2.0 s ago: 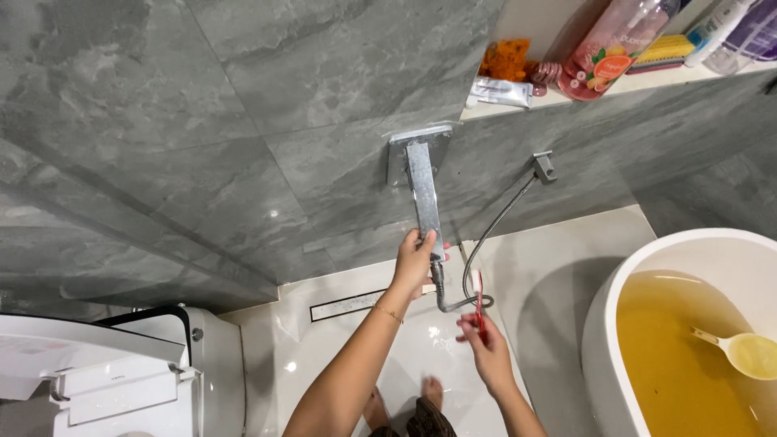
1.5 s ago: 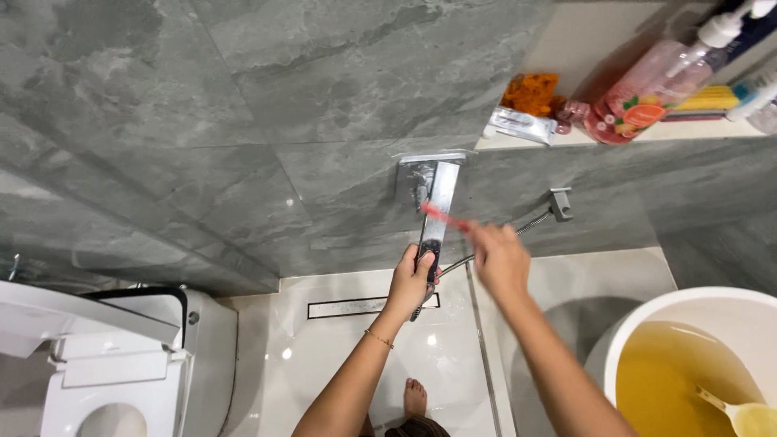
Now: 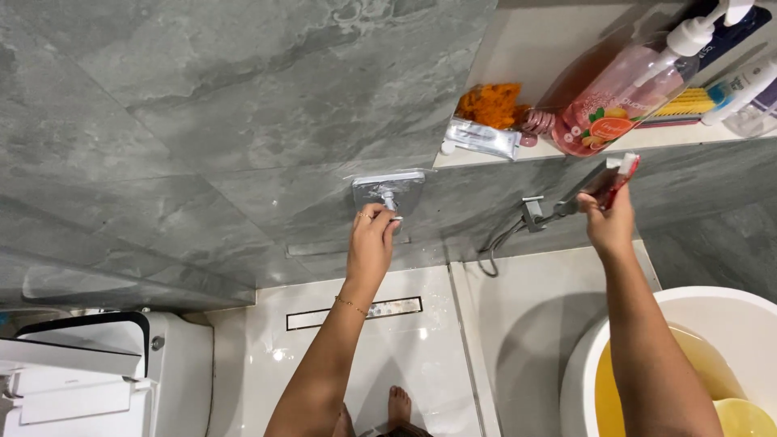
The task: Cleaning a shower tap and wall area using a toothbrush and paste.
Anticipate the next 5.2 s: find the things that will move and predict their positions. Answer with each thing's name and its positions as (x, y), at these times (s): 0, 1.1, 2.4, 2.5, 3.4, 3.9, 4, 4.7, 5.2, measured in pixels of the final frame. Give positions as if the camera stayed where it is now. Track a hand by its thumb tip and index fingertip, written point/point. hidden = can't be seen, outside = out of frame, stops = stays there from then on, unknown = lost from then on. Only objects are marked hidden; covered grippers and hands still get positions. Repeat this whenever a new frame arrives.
red toothbrush: (618, 185) (413, 220) (436, 304) (439, 308) (431, 323) (414, 321) (420, 318) (436, 303) (562, 342)
chrome handheld shower head: (590, 191) (567, 189) stops
left hand: (396, 221)/(395, 216) (389, 228)/(389, 223) (396, 216)/(384, 213) (397, 211)/(381, 203) (388, 240)/(382, 239) (390, 245)/(385, 239) (395, 259)/(389, 248) (431, 288)/(437, 291) (562, 324)/(564, 330)
right hand: (581, 193)/(600, 175) (406, 236)/(406, 215) (422, 314)/(422, 313) (425, 319)/(425, 319) (418, 333)/(417, 337) (404, 332)/(402, 340) (410, 328)/(404, 335) (610, 405)/(592, 402) (665, 398)/(655, 398)

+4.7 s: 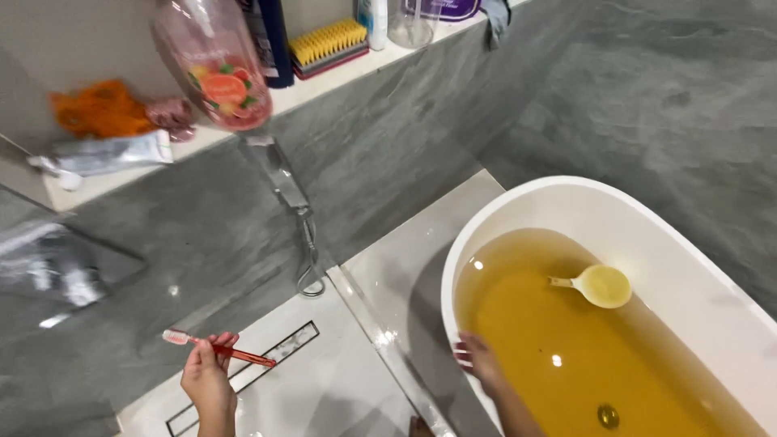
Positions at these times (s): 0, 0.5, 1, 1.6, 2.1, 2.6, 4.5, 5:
red toothbrush: (220, 348) (395, 297) (349, 309) (369, 315) (283, 295) (179, 253) (143, 289) (213, 301)
yellow plastic water scoop: (603, 286) (603, 286) (566, 229) (517, 273) (472, 314) outside hidden (326, 387)
left hand: (200, 338)/(217, 334) (387, 281)/(396, 284) (362, 303)/(368, 306) (364, 302)/(371, 305) (276, 277)/(280, 275) (158, 228)/(163, 228) (134, 285)/(141, 277) (191, 299)/(200, 299)
right hand: (460, 330)/(452, 333) (543, 277)/(537, 281) (543, 252)/(536, 256) (506, 314)/(508, 315) (490, 357)/(486, 348) (216, 307)/(223, 313) unknown

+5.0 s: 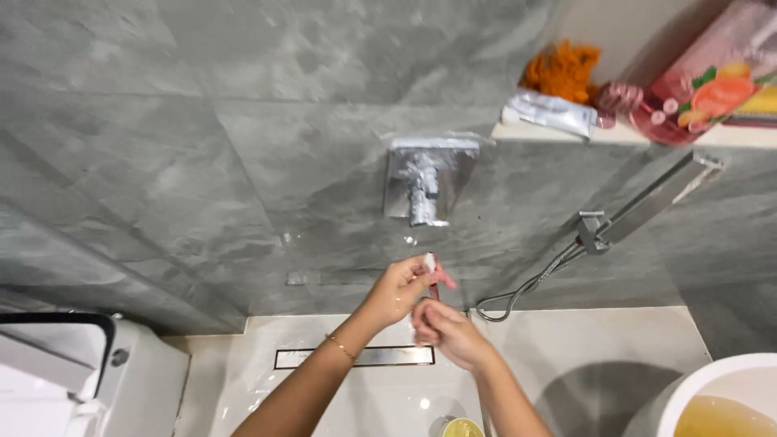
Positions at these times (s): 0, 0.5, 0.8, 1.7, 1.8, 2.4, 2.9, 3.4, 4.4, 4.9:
red toothbrush: (433, 286) (481, 248) (480, 196) (473, 167) (469, 164) (457, 167) (484, 150) (443, 149) (411, 165) (396, 203)
left hand: (436, 272)/(440, 278) (467, 245)/(479, 231) (426, 233)/(426, 211) (388, 186)/(426, 188) (386, 186)/(426, 187) (387, 180)/(417, 181) (399, 215)/(414, 209) (432, 249)/(426, 228) (408, 292)/(404, 271) (391, 293)/(389, 273)
right hand: (430, 308)/(416, 319) (497, 260)/(480, 272) (496, 192)/(501, 196) (489, 164)/(505, 171) (490, 158)/(505, 163) (470, 160)/(487, 164) (495, 151)/(498, 151) (455, 142)/(469, 142) (420, 159)/(422, 155) (414, 178)/(415, 174)

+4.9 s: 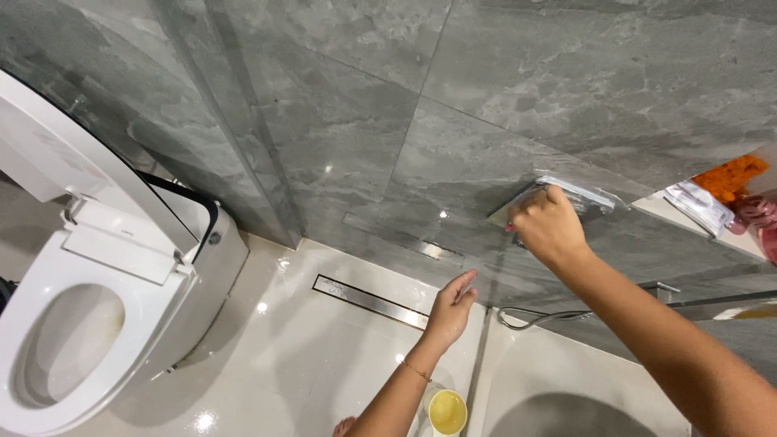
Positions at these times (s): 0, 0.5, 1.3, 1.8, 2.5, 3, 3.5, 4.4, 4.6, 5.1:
red toothbrush: (511, 228) (581, 202) (577, 244) (598, 244) (580, 249) (579, 249) (587, 207) (492, 218) (495, 223) (503, 237)
left hand: (474, 289)/(474, 271) (472, 291)/(475, 275) (470, 295)/(473, 281) (482, 299)/(486, 284) (469, 316)/(473, 303) (471, 319)/(475, 306) (469, 319)/(473, 304) (445, 324)/(449, 310) (440, 327)/(444, 311) (416, 329)/(422, 315)
right hand: (536, 217)/(537, 214) (593, 204)/(605, 204) (578, 243)/(590, 252) (604, 249)/(615, 260) (588, 254)/(595, 267) (584, 256)/(588, 269) (600, 214)/(619, 223) (503, 212)/(511, 210) (483, 236)/(492, 230) (509, 252)/(509, 251)

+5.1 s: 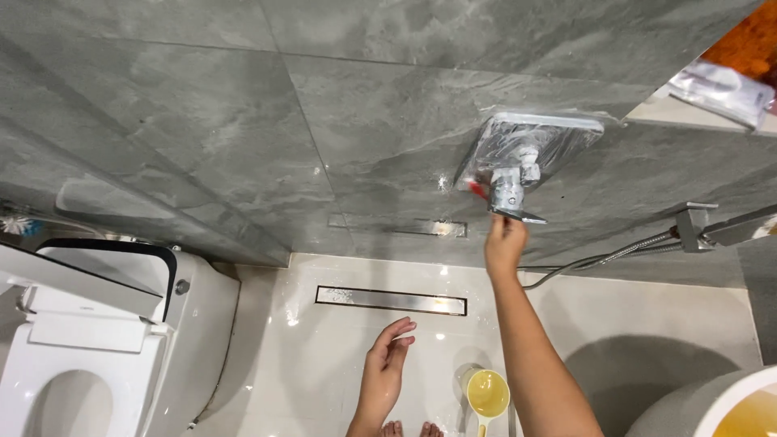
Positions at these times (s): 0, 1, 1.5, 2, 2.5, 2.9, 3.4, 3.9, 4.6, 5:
red toothbrush: (484, 197) (489, 194) (479, 197) (469, 193) (517, 207) (548, 203) (524, 206) (530, 185) (521, 216) (530, 209)
left hand: (405, 341)/(409, 322) (424, 304)/(424, 284) (449, 200)/(454, 159) (450, 178)/(461, 145) (449, 197)/(454, 161) (449, 205)/(456, 171) (465, 203)/(469, 185) (464, 196)/(470, 185) (477, 203)/(478, 183) (464, 204)/(466, 179)
right hand: (497, 213)/(496, 211) (512, 214)/(517, 203) (498, 217)/(498, 216) (455, 210)/(456, 201) (509, 214)/(507, 210) (546, 205)/(546, 202) (531, 211)/(531, 208) (531, 200)/(527, 195) (528, 217)/(528, 216) (527, 212)/(528, 211)

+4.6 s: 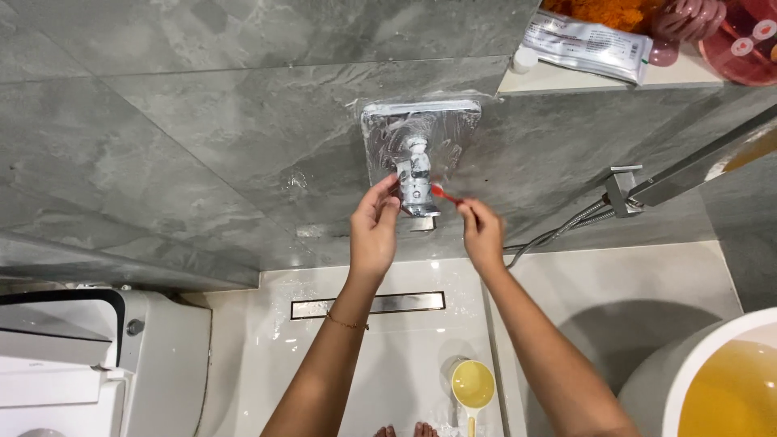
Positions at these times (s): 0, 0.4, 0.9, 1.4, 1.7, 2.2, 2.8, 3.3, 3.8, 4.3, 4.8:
red toothbrush: (456, 202) (458, 194) (402, 194) (484, 192) (428, 178) (479, 175) (426, 229) (391, 264) (423, 199) (414, 181) (465, 198)
left hand: (394, 197)/(395, 176) (375, 201)/(374, 174) (368, 204)/(363, 177) (376, 208)/(369, 181) (393, 196)/(392, 179) (382, 192)/(394, 177) (395, 199)/(394, 171) (365, 202)/(368, 181) (359, 195)/(402, 192) (357, 191)/(396, 184) (386, 185)/(400, 166)
right hand: (463, 202)/(464, 201) (456, 198)/(458, 196) (439, 208)/(435, 197) (486, 199)/(486, 195) (452, 173)/(456, 171) (474, 177)/(488, 186) (421, 233)/(405, 232) (406, 242)/(392, 246) (436, 194)/(452, 195) (420, 176)/(452, 176) (467, 202)/(468, 215)

